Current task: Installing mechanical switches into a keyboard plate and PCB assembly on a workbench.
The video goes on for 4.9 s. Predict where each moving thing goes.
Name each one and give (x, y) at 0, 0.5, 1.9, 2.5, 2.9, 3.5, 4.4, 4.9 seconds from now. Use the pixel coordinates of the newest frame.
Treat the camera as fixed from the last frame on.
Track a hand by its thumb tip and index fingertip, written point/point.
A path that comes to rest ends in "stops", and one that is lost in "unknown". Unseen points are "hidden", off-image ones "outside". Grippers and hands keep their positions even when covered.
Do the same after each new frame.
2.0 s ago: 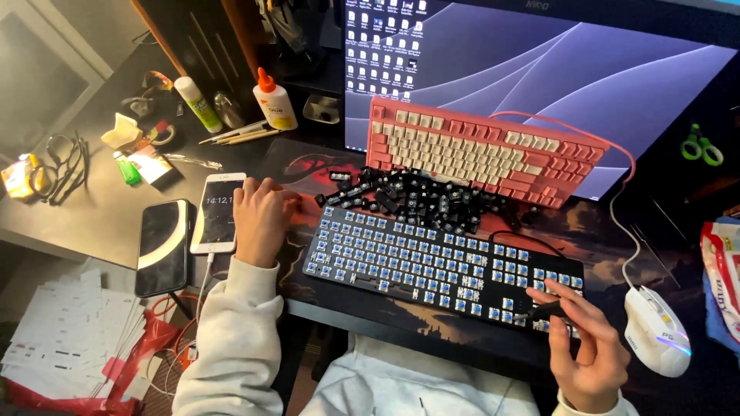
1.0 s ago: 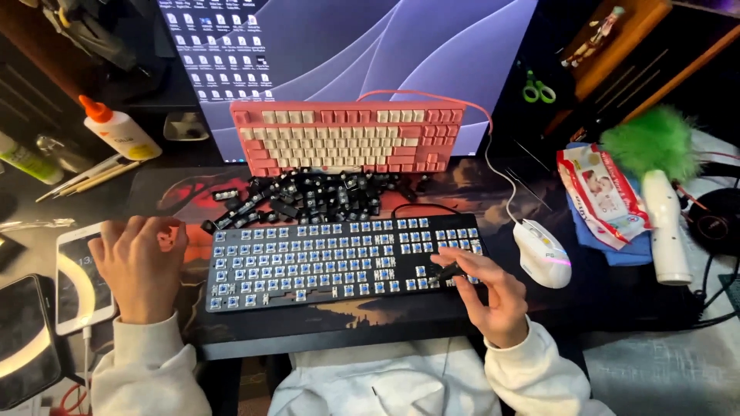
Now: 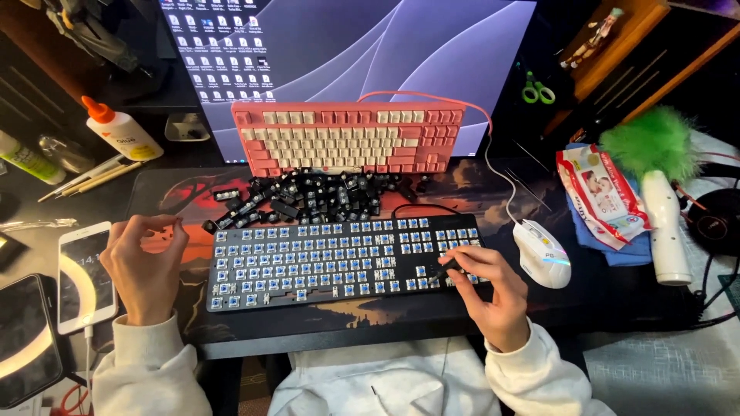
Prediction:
small black screwdriver: (449, 268) (452, 272) (452, 289) (423, 330) (423, 332) (423, 335) (442, 232) (427, 232)
left hand: (179, 227)/(175, 228) (172, 219)/(178, 213) (369, 325)/(371, 324) (384, 341)/(385, 338) (385, 339)/(384, 338) (386, 341)/(387, 337) (360, 299)/(356, 279) (361, 299)/(356, 278)
right hand: (453, 273)/(458, 263) (441, 282)/(461, 260) (433, 284)/(443, 275) (388, 348)/(393, 342) (387, 345)/(393, 341) (389, 346)/(393, 344) (431, 248)/(435, 247) (441, 244)/(441, 254)

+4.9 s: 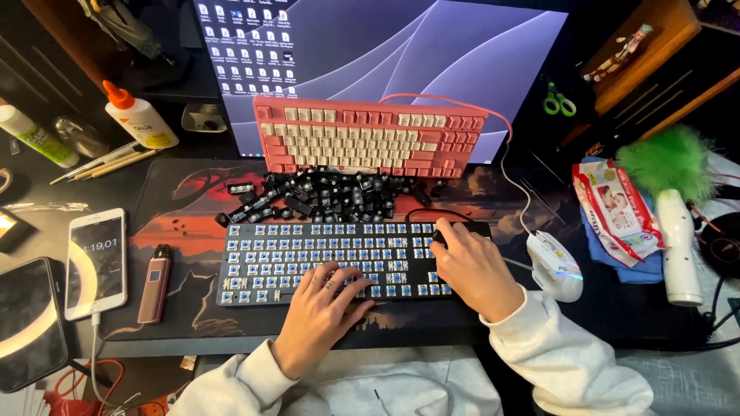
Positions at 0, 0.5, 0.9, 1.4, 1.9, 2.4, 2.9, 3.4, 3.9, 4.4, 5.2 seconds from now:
small black screwdriver: (441, 238) (450, 235) (447, 236) (445, 242) (492, 238) (470, 240) (465, 239) stops
right hand: (453, 252)/(453, 262) (441, 258)/(448, 254) (441, 256)/(448, 255) (445, 259)/(450, 262) (463, 250)/(463, 237) (470, 244)/(479, 228) (466, 241)/(474, 225) (457, 247)/(467, 229) (474, 234)/(472, 217) (464, 245)/(470, 234) (451, 245)/(475, 237)

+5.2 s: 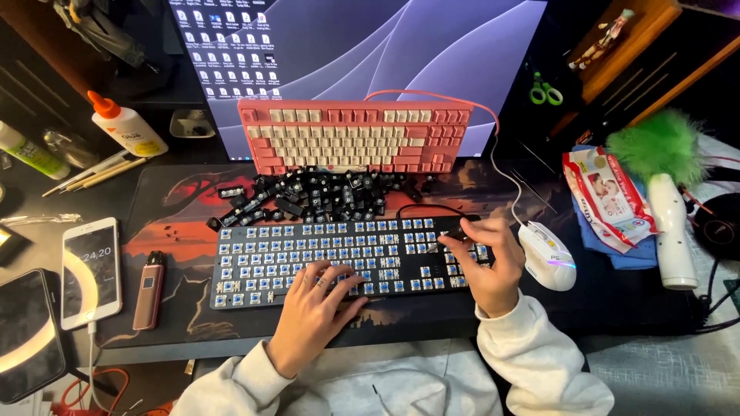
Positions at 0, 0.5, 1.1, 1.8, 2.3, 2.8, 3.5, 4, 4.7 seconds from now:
small black screwdriver: (453, 236) (456, 235) (448, 237) (445, 236) (446, 233) (446, 232) (466, 233) (495, 246) (492, 249)
left hand: (364, 298)/(359, 279) (364, 298)/(360, 279) (364, 298)/(359, 280) (363, 298)/(359, 280) (362, 299)/(357, 280) (363, 299)/(359, 280) (200, 241)/(206, 238) (173, 240)/(171, 238) (218, 239)/(215, 239)
right hand: (442, 239)/(465, 230) (446, 235)/(470, 229) (441, 246)/(462, 223) (458, 236)/(455, 223) (456, 237)/(459, 217) (455, 235)/(456, 213) (455, 235)/(479, 218) (490, 247)/(520, 237) (483, 243)/(480, 230)

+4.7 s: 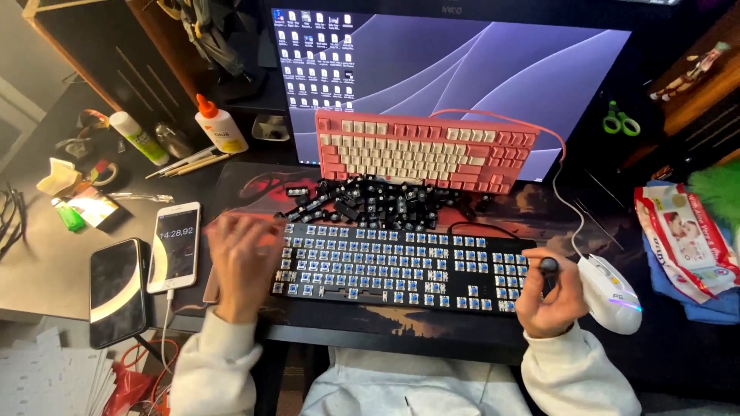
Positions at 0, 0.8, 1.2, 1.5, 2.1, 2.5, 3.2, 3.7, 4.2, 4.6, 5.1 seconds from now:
small black screwdriver: (548, 274) (461, 361) (438, 355) (442, 349) (444, 340) (443, 287) (430, 274) (418, 266) (416, 267) (416, 270) (444, 256)
left hand: (283, 231)/(281, 230) (416, 346)/(413, 347) (411, 342)/(415, 341) (412, 343)/(412, 343) (413, 343)/(413, 344) (399, 319)/(401, 314) (377, 289)/(375, 287) stops
right hand: (539, 266)/(536, 253) (422, 352)/(427, 344) (415, 349)/(421, 344) (420, 355)/(432, 351) (419, 346)/(431, 346) (428, 311)/(431, 308) (429, 298)/(433, 296) (428, 303)/(434, 299) (429, 303)/(436, 297) (427, 300)/(435, 299) (442, 283)/(420, 265)

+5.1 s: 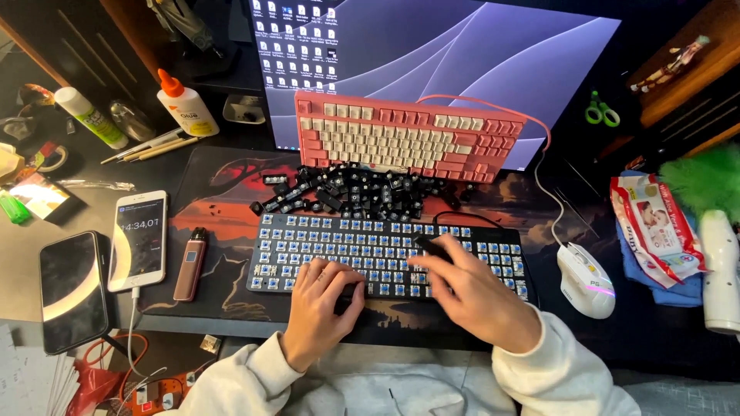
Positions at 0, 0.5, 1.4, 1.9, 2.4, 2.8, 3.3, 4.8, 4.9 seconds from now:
small black screwdriver: (430, 248) (439, 259) (424, 270) (423, 282) (422, 283) (424, 280) stops
left hand: (363, 283)/(361, 281) (379, 296)/(374, 284) (378, 295)/(374, 287) (378, 294)/(373, 287) (379, 293)/(373, 286) (379, 293)/(374, 286) (378, 295)/(373, 288) (211, 219)/(206, 213) (211, 218)/(210, 213)
right hand: (428, 276)/(406, 258) (432, 275)/(444, 235) (420, 281)/(427, 252) (439, 284)/(434, 275) (436, 288)/(430, 280) (428, 299)/(424, 270) (430, 300)/(442, 277) (424, 289)/(440, 277) (432, 295)/(441, 272)

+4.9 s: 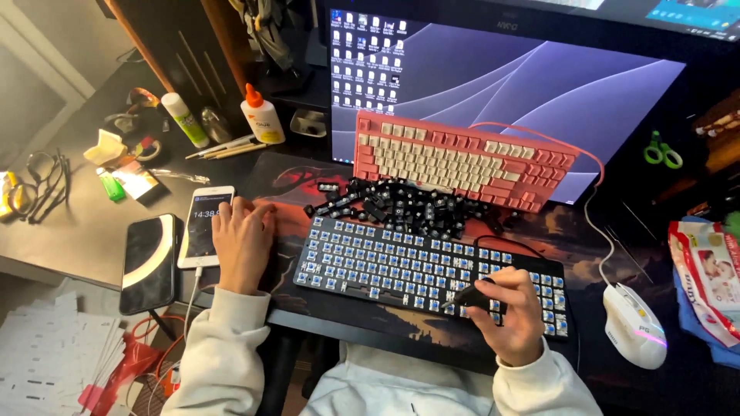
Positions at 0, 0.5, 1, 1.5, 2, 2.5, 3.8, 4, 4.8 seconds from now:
small black screwdriver: (469, 296) (476, 296) (466, 299) (465, 305) (469, 303) (460, 335) (480, 321) (500, 308) (457, 283)
left hand: (271, 213)/(270, 209) (282, 217)/(282, 216) (286, 222)/(283, 221) (287, 222)/(289, 214) (318, 230)/(315, 222) (426, 332)/(424, 323) (423, 363)/(423, 355) (417, 366)/(386, 366) (406, 365)/(376, 372)
right hand: (471, 309)/(482, 287) (470, 298)/(473, 295) (478, 306)/(469, 278) (454, 313)/(466, 294) (457, 310)/(471, 284) (434, 330)/(430, 327) (450, 325)/(457, 316) (471, 300)/(477, 301) (443, 291)/(442, 284)

